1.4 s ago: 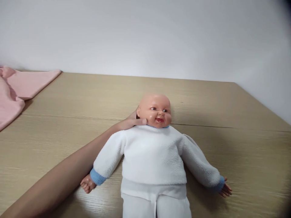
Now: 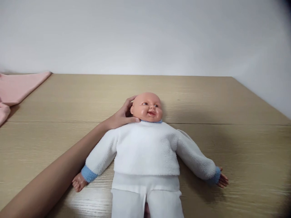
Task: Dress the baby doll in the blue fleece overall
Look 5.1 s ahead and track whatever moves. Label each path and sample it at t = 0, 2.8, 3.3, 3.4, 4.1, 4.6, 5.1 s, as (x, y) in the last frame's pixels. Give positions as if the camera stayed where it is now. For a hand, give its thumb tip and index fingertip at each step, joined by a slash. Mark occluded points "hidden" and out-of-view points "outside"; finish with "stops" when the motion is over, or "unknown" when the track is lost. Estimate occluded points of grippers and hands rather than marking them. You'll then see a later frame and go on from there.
left hand: (140, 121)/(139, 96) (100, 123)/(102, 116) unknown

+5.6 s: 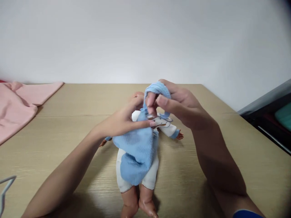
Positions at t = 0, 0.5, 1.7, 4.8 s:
blue fleece overall: (139, 138) (134, 126) (137, 125) (141, 163)
left hand: (154, 122)/(152, 110) (131, 92)/(126, 94) (129, 109)/(127, 112) (135, 161)/(132, 142)
right hand: (154, 98)/(152, 105) (142, 109)/(141, 106) (146, 118)/(139, 111) (132, 146)/(130, 148)

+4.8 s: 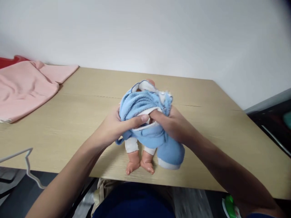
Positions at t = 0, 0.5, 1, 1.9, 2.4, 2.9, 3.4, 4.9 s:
blue fleece overall: (150, 124) (139, 171) (139, 172) (138, 161) (137, 158) (141, 153) (147, 153) (167, 152)
left hand: (145, 122)/(143, 111) (130, 172)/(127, 169) (126, 165)/(128, 157) (126, 158)/(127, 144) (128, 153)/(124, 146) (128, 154)/(125, 151) (120, 138)/(122, 142) (155, 159)/(161, 152)

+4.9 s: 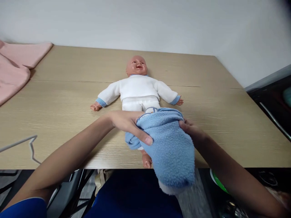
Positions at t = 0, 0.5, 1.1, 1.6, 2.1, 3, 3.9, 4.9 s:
blue fleece overall: (164, 139) (158, 135) (157, 135) (162, 136) (165, 142) (159, 133) (148, 133) (140, 106)
left hand: (150, 149)/(157, 140) (163, 129)/(160, 135) (162, 131)/(164, 131) (162, 140)/(158, 137) (157, 140)/(162, 128) (156, 136)/(158, 126) (131, 139)/(128, 134) (135, 92)/(129, 92)
right hand: (176, 121)/(165, 125) (172, 151)/(172, 146) (169, 154)/(170, 151) (163, 141)/(161, 132) (168, 145)/(166, 139) (167, 138)/(173, 129) (164, 124)/(164, 125) (153, 92)/(155, 95)

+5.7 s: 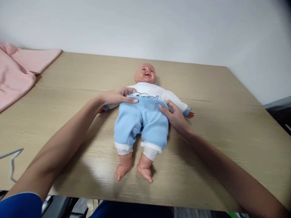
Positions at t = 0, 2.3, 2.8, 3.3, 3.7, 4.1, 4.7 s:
baby doll in white outfit: (145, 103) (149, 101) (147, 101) (140, 103) (138, 94) stops
blue fleece overall: (143, 116) (153, 123) (150, 120) (143, 121) (138, 119) (142, 114) (143, 114)
left hand: (139, 103)/(136, 100) (124, 116)/(132, 110) (127, 107)/(131, 107) (121, 107)/(120, 108) (126, 110)/(123, 107) (126, 102)/(124, 101) (120, 89)/(119, 95)

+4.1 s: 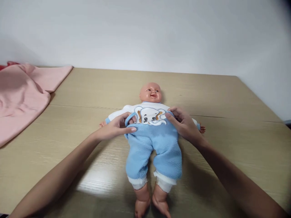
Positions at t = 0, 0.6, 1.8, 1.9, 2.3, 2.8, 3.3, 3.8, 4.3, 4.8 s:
baby doll in white outfit: (152, 128) (152, 128) (144, 126) (145, 126) (149, 127) (150, 127) (153, 128) stops
blue fleece overall: (153, 139) (153, 138) (142, 139) (143, 139) (149, 140) (152, 140) (155, 143) (158, 142) (159, 144) (159, 145)
left hand: (137, 128)/(134, 124) (131, 114)/(128, 117) (125, 128)/(124, 126) (123, 128)/(121, 124) (120, 112)/(120, 114) (128, 107)/(127, 112) (132, 106)/(128, 110) (136, 106)/(134, 110) (140, 105)/(140, 109) (133, 124)/(132, 115)
right hand: (164, 114)/(166, 115) (170, 112)/(169, 114) (130, 110)/(128, 109) (132, 113)/(130, 111) (134, 114)/(133, 116) (136, 110)/(133, 117) (134, 112)/(134, 106) (138, 104)/(138, 105) (142, 106)/(140, 102) (134, 111)/(134, 108)

